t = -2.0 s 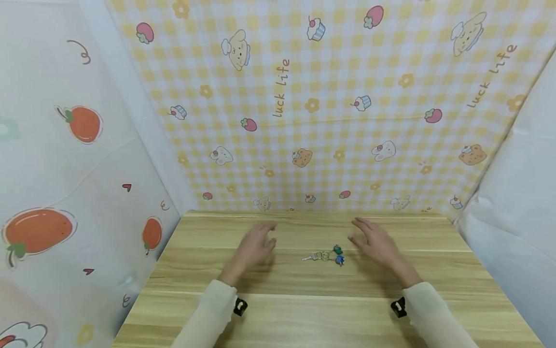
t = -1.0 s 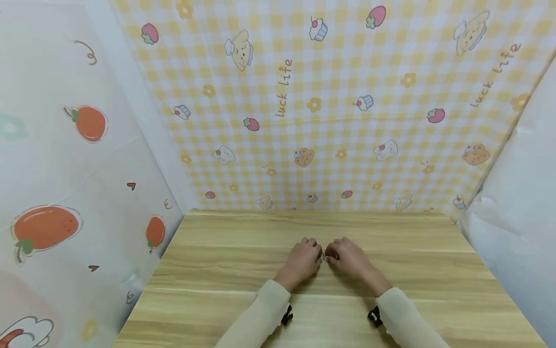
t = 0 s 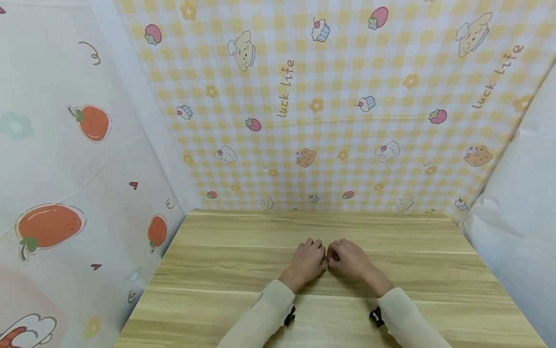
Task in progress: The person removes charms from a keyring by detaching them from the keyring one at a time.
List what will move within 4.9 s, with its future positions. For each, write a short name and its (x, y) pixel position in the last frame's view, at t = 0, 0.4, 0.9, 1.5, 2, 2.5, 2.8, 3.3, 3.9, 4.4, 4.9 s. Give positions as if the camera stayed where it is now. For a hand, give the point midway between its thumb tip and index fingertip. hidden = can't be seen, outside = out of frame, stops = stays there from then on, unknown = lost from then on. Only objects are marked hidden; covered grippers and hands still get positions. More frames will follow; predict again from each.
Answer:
metal keyring with key and green charm: (327, 258) (325, 253) (324, 251) (324, 252) (323, 252) (321, 253) (320, 253) (317, 255) stops
blue charm with small ring: hidden hidden (327, 258) (325, 258) (323, 259) (321, 260) (321, 261) (321, 262) (320, 264) (319, 262) (316, 261)
left hand: (320, 261) (317, 259) (317, 254) (320, 251) (320, 252) (319, 251) (318, 252) (315, 251) stops
right hand: (328, 261) (327, 254) (326, 250) (324, 249) (323, 248) (322, 249) (323, 251) (324, 252) (324, 253) (321, 252) (317, 250)

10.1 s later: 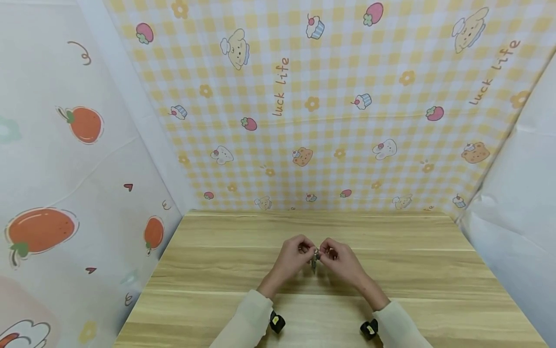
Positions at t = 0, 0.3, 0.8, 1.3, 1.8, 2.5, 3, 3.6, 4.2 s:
blue charm with small ring: (317, 257) (316, 257) (316, 257) (316, 258) (316, 257) (317, 256) (317, 257) (321, 254) (333, 249)
right hand: (317, 257) (316, 256) (315, 257) (315, 257) (314, 257) (316, 256) (319, 256) (323, 251) (336, 244)

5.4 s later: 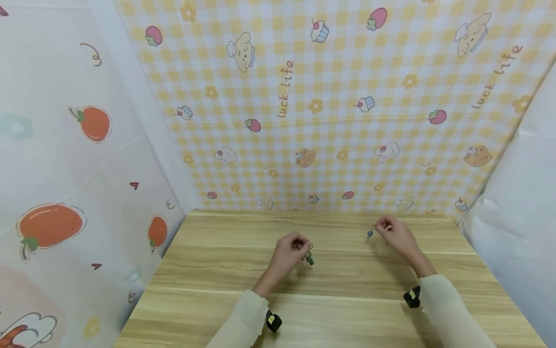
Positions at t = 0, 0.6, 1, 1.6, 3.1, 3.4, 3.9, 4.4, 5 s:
right hand: (374, 226) (374, 242) (372, 246) (344, 246) (313, 254) (314, 254) (315, 254) (309, 256) (315, 253)

